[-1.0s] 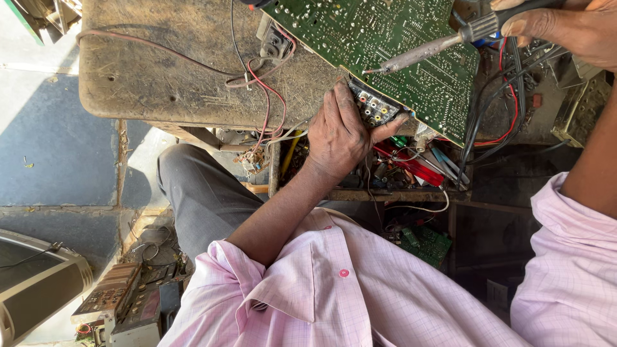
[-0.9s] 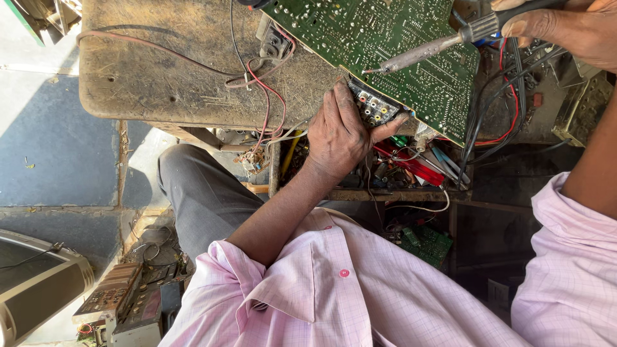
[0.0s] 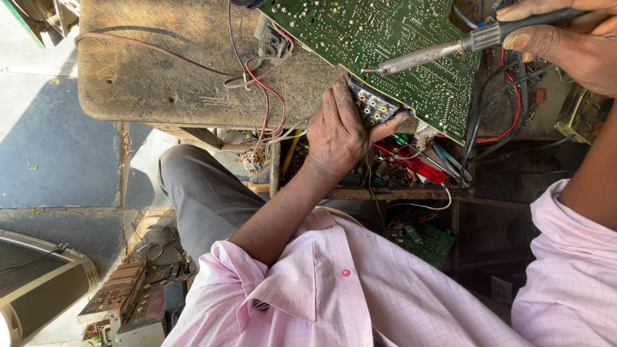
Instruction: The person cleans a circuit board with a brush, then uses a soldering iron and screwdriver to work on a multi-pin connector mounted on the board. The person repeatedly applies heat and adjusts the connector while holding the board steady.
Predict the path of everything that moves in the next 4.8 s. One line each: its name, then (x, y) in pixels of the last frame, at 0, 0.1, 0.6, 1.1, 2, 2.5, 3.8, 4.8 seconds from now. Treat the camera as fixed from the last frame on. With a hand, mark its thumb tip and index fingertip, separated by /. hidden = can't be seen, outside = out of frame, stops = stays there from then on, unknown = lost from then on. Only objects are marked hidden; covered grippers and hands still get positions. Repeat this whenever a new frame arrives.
soldering iron: (469, 41) (468, 44) (469, 52) (465, 55) (468, 56) (469, 53) (465, 58) (461, 69)
left hand: (401, 122)/(339, 81) (401, 123)/(338, 81) (399, 124)/(337, 78) (367, 97)/(346, 75) (368, 95)/(342, 113) (368, 98)/(352, 80) (367, 99)/(348, 77) (382, 130)/(341, 74)
right hand: (516, 32)/(506, 17) (518, 33)/(506, 17) (507, 43)/(507, 34) (501, 46)/(499, 35) (510, 45)/(506, 34) (511, 47)/(502, 30) (510, 52)/(505, 34) (499, 61)/(496, 50)

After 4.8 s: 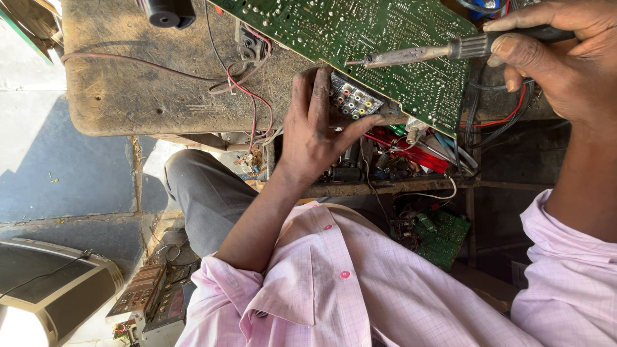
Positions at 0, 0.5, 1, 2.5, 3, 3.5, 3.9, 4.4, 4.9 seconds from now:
soldering iron: (457, 48) (459, 49) (479, 62) (468, 71) (467, 73) (460, 87) (467, 93) (470, 97) (470, 91)
large green circuit board with connector: (376, 40) (377, 41) (378, 40) (378, 38) (377, 38) (378, 37) (379, 33) (382, 27) (377, 25)
left hand: (376, 121)/(324, 65) (364, 118)/(326, 62) (365, 115)/(327, 60) (369, 117)/(326, 63) (370, 117)/(325, 61) (372, 118)/(327, 62) (375, 115)/(330, 58) (381, 113)/(332, 55) (380, 112)/(328, 54)
right hand: (498, 36)/(495, 24) (505, 36)/(502, 26) (527, 50)/(521, 47) (509, 66)/(504, 58) (507, 66)/(499, 62) (490, 84)/(487, 79) (492, 99)/(491, 87) (496, 107)/(493, 99) (491, 98)/(488, 90)

